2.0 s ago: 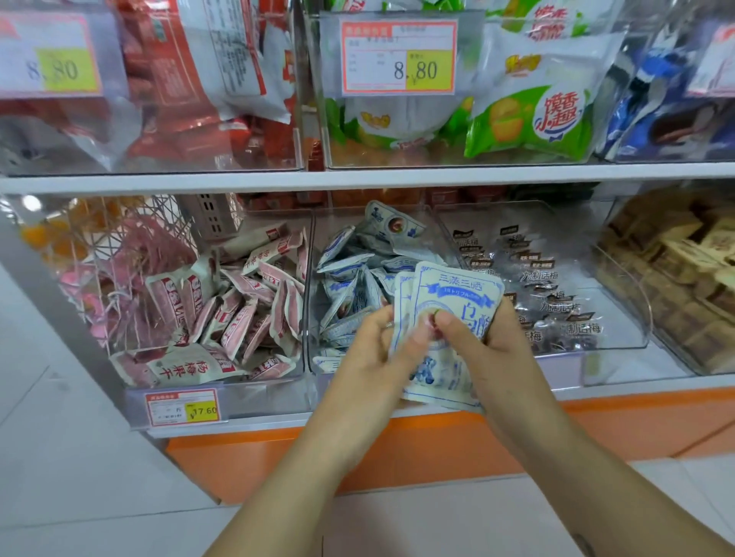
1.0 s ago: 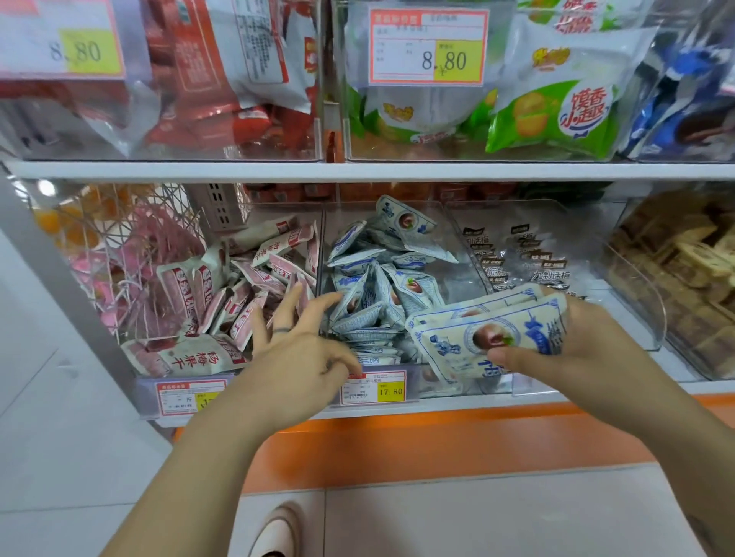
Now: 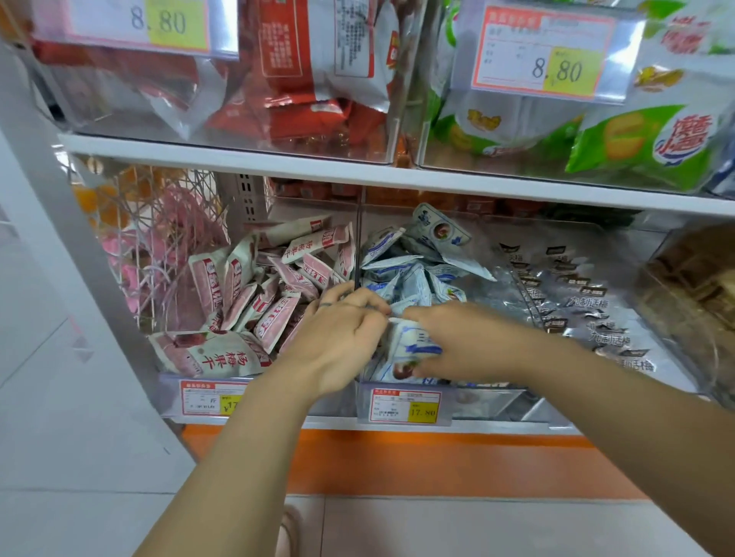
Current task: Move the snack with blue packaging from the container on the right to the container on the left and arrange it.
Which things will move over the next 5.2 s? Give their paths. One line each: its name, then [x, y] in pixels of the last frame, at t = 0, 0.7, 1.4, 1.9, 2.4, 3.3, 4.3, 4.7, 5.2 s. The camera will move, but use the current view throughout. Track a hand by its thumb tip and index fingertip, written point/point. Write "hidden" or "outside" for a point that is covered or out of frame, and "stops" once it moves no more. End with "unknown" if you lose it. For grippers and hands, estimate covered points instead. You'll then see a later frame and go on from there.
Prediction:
stack of blue and white plum snack packets: [408, 350] [392, 348] [377, 360] [397, 361] stops
blue and white plum snack packet: hidden hidden [381, 293] [382, 292] [406, 268] [304, 272] [367, 281] [452, 332] [438, 329]
blue and white plum snack packet: hidden hidden hidden hidden hidden [408, 291] [509, 314] [489, 357] [494, 352]
left hand: [374, 309]/[400, 314] [355, 307]/[388, 304] [361, 311]/[376, 282] [359, 310]/[374, 286] [339, 278]/[356, 265] [284, 273]/[277, 264] [361, 289]/[367, 268] [431, 299]/[484, 308] [490, 348]/[479, 318]
right hand: [400, 370]/[400, 333] [355, 398]/[368, 356] [375, 371]/[376, 327] [398, 290]/[390, 276] [451, 283]/[452, 286] [432, 265]/[427, 273] [532, 305]/[542, 296] [521, 323]/[517, 305] [490, 360]/[480, 328]

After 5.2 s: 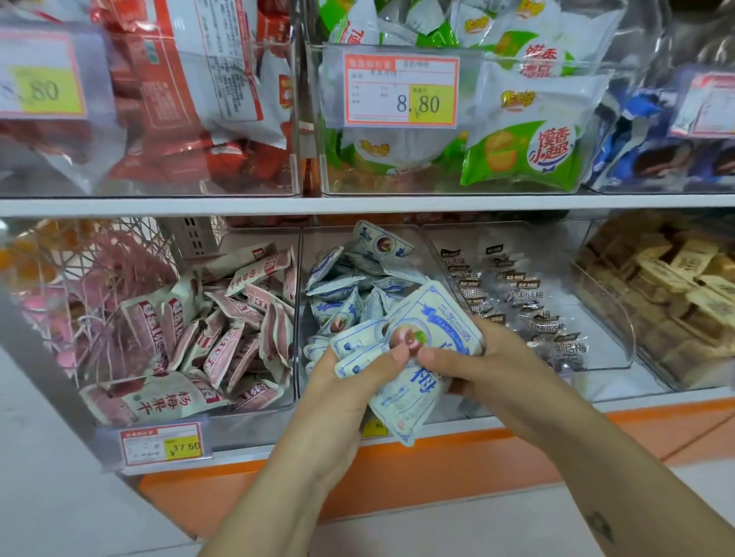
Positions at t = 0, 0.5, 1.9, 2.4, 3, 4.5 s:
blue and white plum snack packet: [362, 345] [357, 356] [225, 291] [214, 283] [218, 283] [219, 287]
blue and white plum snack packet: [419, 358] [369, 355] [237, 298] [226, 290] [229, 291] [231, 294]
left hand: [411, 356]/[407, 327] [382, 368]/[370, 329] [242, 290]/[242, 285] [230, 282]/[229, 279] [234, 285]/[233, 283] [237, 286]/[235, 281]
right hand: [413, 367]/[408, 337] [394, 306]/[382, 309] [398, 299]/[391, 287] [335, 360]/[352, 381] [348, 304]/[347, 299] [353, 295]/[345, 281]

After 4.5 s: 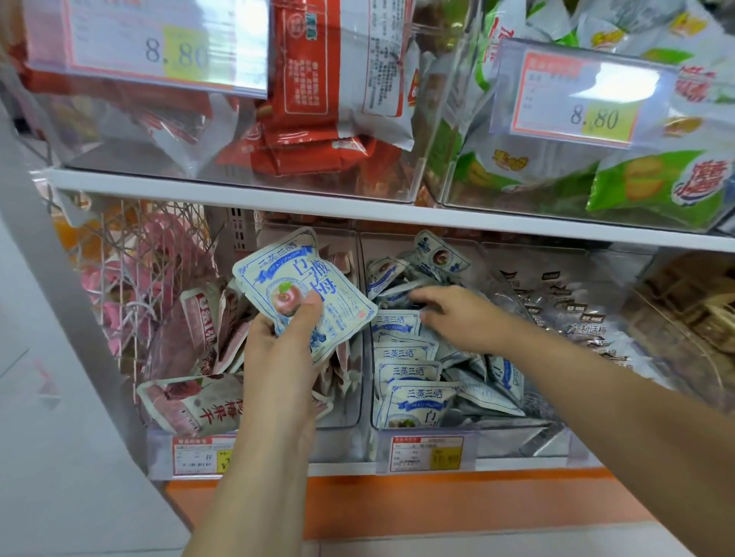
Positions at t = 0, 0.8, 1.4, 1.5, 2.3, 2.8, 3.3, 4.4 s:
blue and white plum snack packet: [299, 291] [311, 282] [303, 282] [302, 282] [309, 291] [303, 282] [295, 282] [316, 278]
blue and white plum snack packet: [307, 300] [316, 290] [309, 291] [310, 291] [315, 300] [309, 291] [300, 290] [318, 285]
right hand: [416, 311]/[404, 293] [388, 288]/[386, 314] [398, 338]/[385, 353] [400, 313]/[399, 316] [495, 263]/[491, 262] [462, 274]/[471, 246] [397, 310]/[384, 304] [396, 318]/[383, 329]

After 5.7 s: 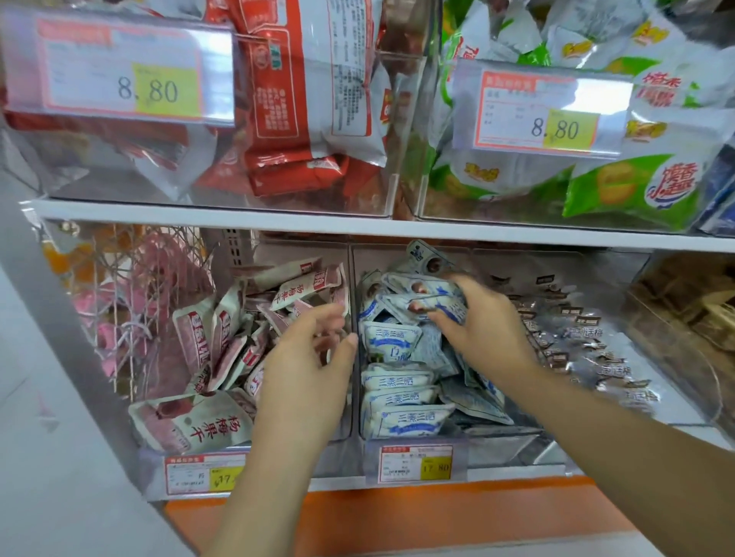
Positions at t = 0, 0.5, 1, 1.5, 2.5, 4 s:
blue and white plum snack packet: [423, 287] [391, 328] [380, 337] [376, 312] stops
blue and white plum snack packet: [423, 307] [398, 337] [383, 346] [380, 328] stops
blue and white plum snack packet: [371, 299] [371, 299] [371, 299] [371, 299] [347, 344] [384, 351]
left hand: [351, 330]/[352, 304] [344, 325]/[345, 307] [342, 323]/[345, 309] [344, 322]/[347, 306] [352, 342]/[343, 336] [423, 363]/[423, 339]
right hand: [427, 305]/[439, 271] [414, 349]/[401, 306] [371, 347]/[390, 342] [381, 294]/[391, 289] [389, 294]/[375, 284] [495, 403]/[479, 403]

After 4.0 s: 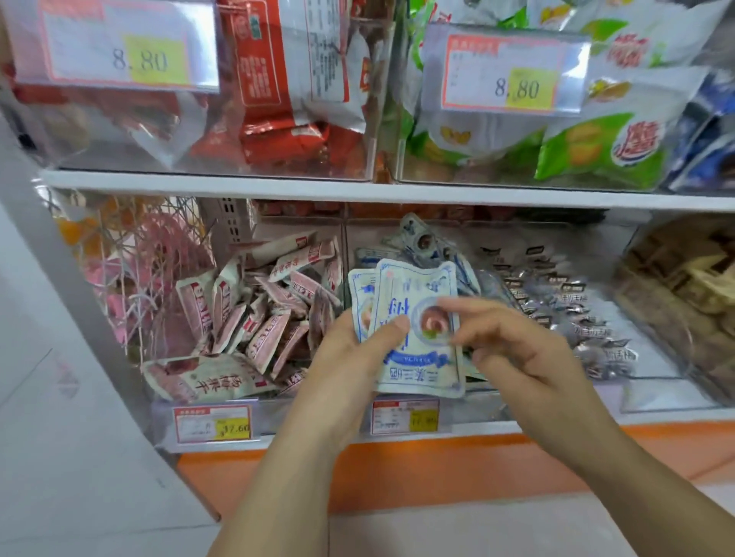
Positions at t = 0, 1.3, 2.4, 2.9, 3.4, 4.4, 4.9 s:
blue and white plum snack packet: [370, 310] [429, 318] [278, 280] [281, 281] [293, 281] stops
blue and white plum snack packet: [418, 328] [445, 308] [272, 266] [274, 267] [287, 267] stops
blue and white plum snack packet: hidden hidden hidden [374, 256] [382, 254] [374, 281] [378, 289]
left hand: [405, 319]/[406, 299] [464, 325]/[446, 305] [280, 269]/[272, 254] [284, 267]/[276, 255] [296, 266]/[287, 255] stops
right hand: [467, 350]/[450, 347] [457, 319]/[496, 329] [388, 277]/[380, 280] [387, 237]/[383, 245] [385, 238]/[370, 238] [370, 270]/[373, 272] [366, 260]/[366, 276]

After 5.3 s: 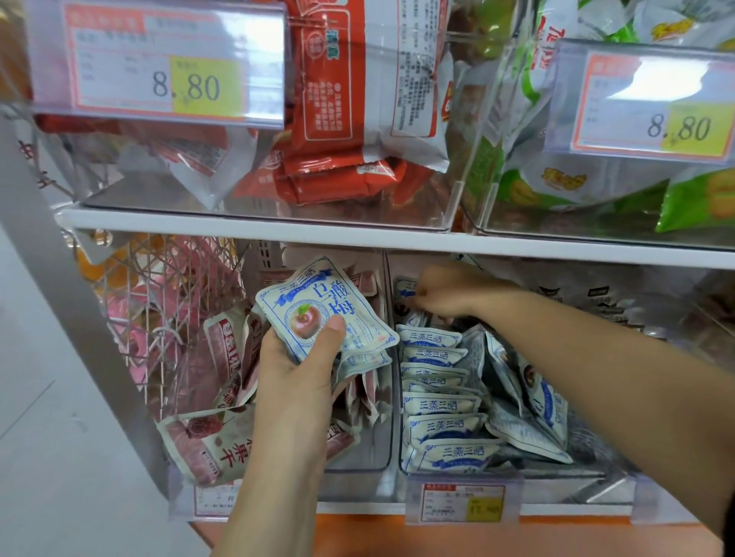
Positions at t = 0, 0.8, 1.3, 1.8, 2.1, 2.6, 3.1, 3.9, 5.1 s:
blue and white plum snack packet: [331, 326] [330, 328] [331, 330] [332, 329] [327, 329] [326, 330] [327, 329] [426, 385] [428, 295]
blue and white plum snack packet: [326, 315] [327, 316] [327, 316] [327, 315] [323, 315] [321, 317] [322, 315] [430, 380] [423, 291]
blue and white plum snack packet: [413, 312] [412, 307] [417, 317] [416, 323] [415, 347] [413, 341] [413, 340] hidden hidden
left hand: [338, 316]/[327, 299] [338, 317]/[327, 299] [338, 316]/[327, 299] [339, 316]/[328, 301] [334, 318]/[323, 301] [333, 319]/[322, 301] [335, 320]/[327, 302] [441, 409]/[434, 353] [393, 353]/[396, 333]
right hand: [403, 298]/[433, 313] [419, 327]/[425, 323] [422, 320]/[436, 324] [424, 322]/[404, 319] [397, 333]/[393, 328] [401, 376]/[397, 325] [391, 372]/[398, 326] [456, 367]/[427, 301] [421, 302]/[415, 250]

